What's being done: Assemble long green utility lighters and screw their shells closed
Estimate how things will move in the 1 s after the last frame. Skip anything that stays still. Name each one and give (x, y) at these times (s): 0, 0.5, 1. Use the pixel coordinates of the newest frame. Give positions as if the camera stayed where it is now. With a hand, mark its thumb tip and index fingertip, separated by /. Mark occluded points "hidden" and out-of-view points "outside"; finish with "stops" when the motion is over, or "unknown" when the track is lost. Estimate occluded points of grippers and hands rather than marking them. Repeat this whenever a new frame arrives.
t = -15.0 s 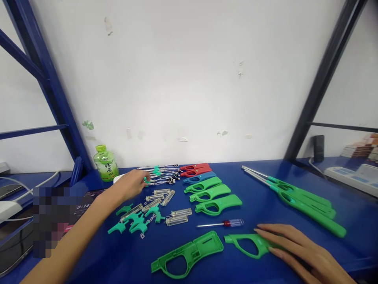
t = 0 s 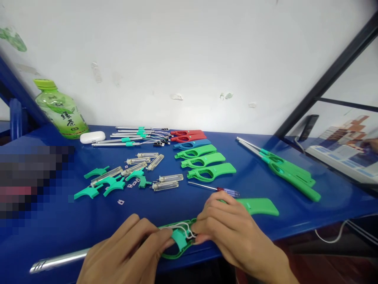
right hand: (199, 229)/(194, 237) (193, 233)/(191, 235) (193, 235)/(192, 236)

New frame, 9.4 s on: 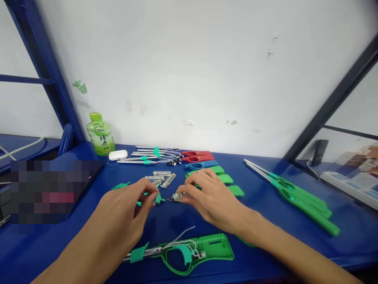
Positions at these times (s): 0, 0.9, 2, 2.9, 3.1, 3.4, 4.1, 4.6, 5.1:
clear plastic gas tank: (182, 196) (191, 194) (193, 191) (193, 198) (192, 198) (189, 191) (208, 226) stops
small metal valve lever: hidden (180, 178) (183, 186) (187, 197) (188, 197) (182, 192) (200, 229) stops
right hand: (180, 196)/(176, 193) (185, 193)/(187, 192) (189, 189)/(190, 190) (193, 194)/(185, 194) (194, 193)/(186, 197) (189, 190)/(185, 189) (209, 243)/(203, 229) stops

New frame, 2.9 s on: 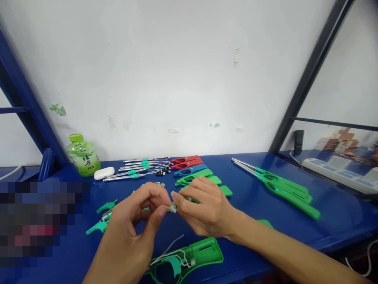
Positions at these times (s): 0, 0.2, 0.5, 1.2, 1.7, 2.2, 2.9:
clear plastic gas tank: (177, 207) (177, 206) (174, 200) (198, 233) stops
small metal valve lever: (170, 207) (171, 207) (167, 202) (189, 237) (187, 237) stops
left hand: (169, 197)/(164, 212) (170, 200)/(165, 220) (167, 194)/(168, 189) (179, 234)/(176, 249) stops
right hand: (176, 203)/(170, 204) (179, 202)/(172, 207) (173, 200)/(171, 198) (198, 251)/(193, 237) (196, 251)/(191, 238) stops

